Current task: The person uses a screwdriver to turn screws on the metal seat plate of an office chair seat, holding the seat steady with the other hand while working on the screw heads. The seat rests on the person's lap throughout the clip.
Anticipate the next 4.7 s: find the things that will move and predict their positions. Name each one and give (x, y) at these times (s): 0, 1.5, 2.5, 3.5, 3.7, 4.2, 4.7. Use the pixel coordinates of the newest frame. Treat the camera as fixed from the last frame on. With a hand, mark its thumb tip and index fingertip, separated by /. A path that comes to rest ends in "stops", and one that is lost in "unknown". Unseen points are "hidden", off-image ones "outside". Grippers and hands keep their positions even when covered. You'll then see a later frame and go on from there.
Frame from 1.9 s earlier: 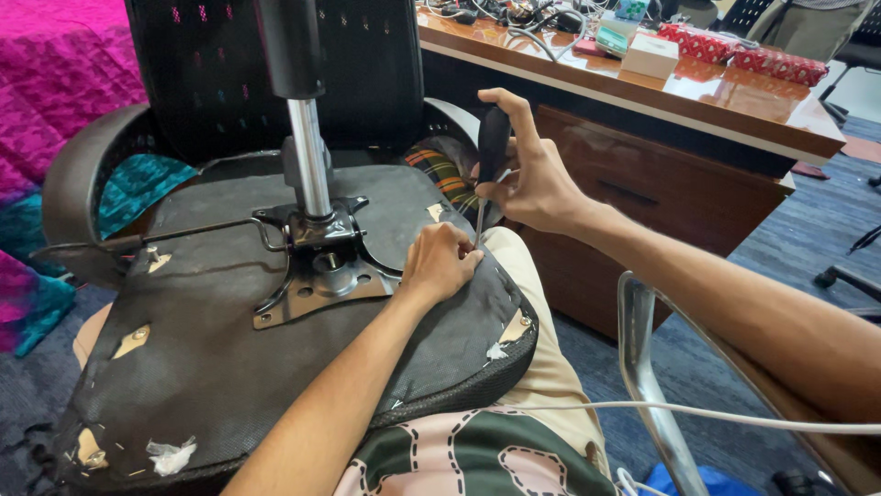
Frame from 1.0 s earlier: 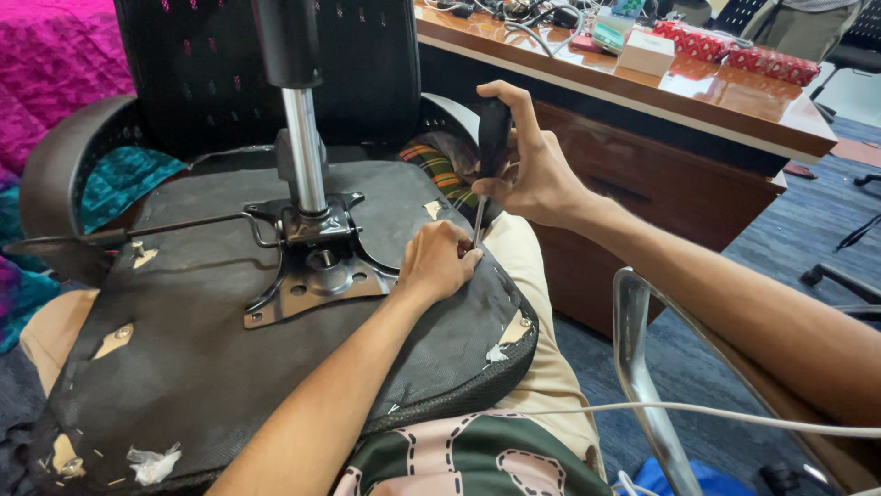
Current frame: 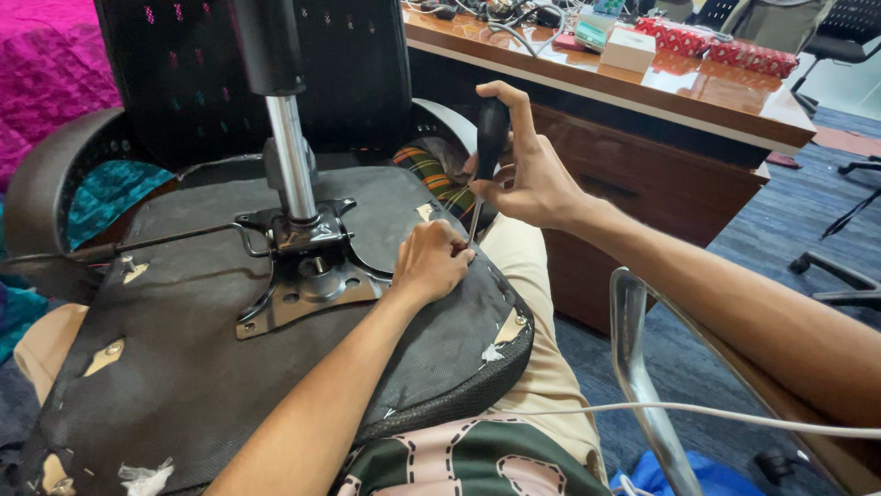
black-handled screwdriver: (487, 157) (484, 162) (470, 169) (478, 165) stops
right hand: (475, 185)/(481, 87) (474, 186)/(478, 92) (457, 196)/(456, 104) (469, 191)/(466, 100) (467, 188)/(466, 102) (462, 185)/(472, 98) (462, 182)/(470, 94)

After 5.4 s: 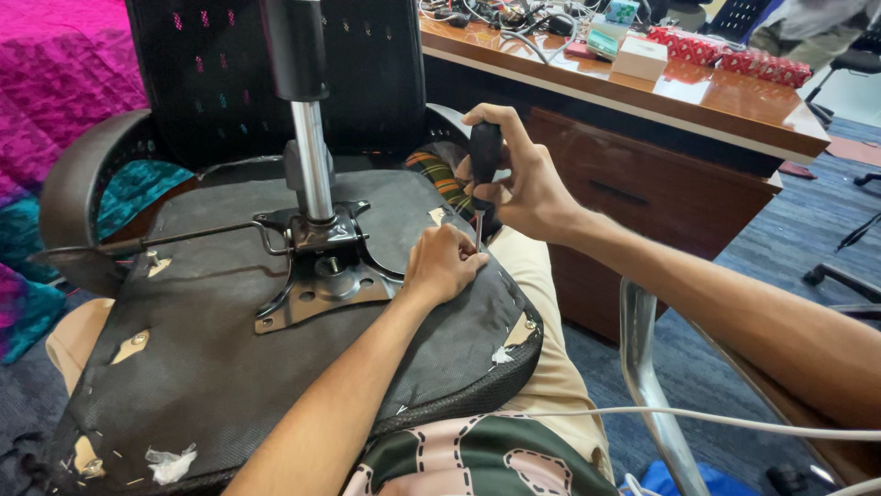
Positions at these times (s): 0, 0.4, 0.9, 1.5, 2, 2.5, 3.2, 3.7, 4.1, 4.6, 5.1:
right hand: (478, 190)/(468, 119) (474, 193)/(474, 109) (478, 197)/(480, 109) (486, 200)/(491, 110) (473, 208)/(492, 108) (478, 193)/(497, 104) (484, 203)/(490, 109) (487, 202)/(496, 104) stops

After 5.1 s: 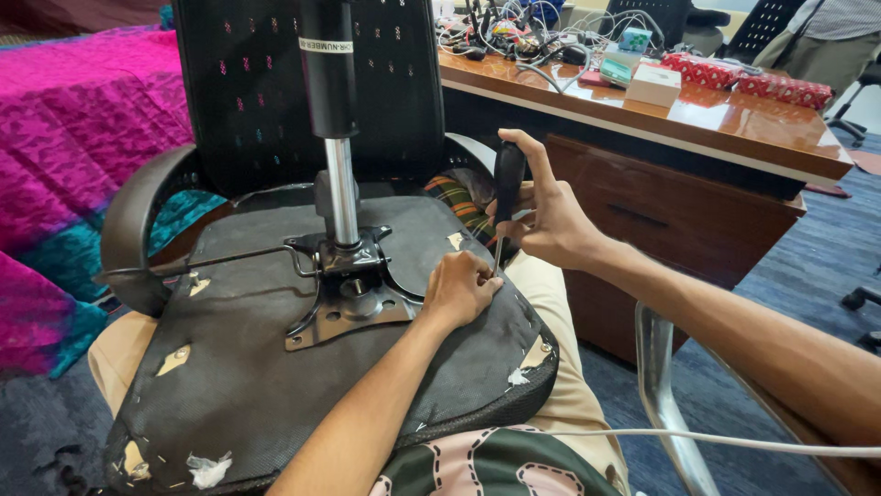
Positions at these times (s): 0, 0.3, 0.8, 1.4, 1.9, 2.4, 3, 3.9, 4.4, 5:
right hand: (504, 229)/(505, 134) (499, 228)/(503, 132) (492, 226)/(503, 132) (508, 221)/(502, 141) (496, 214)/(503, 138) (504, 200)/(508, 132) (530, 181)/(514, 130) (524, 172)/(515, 137) stops

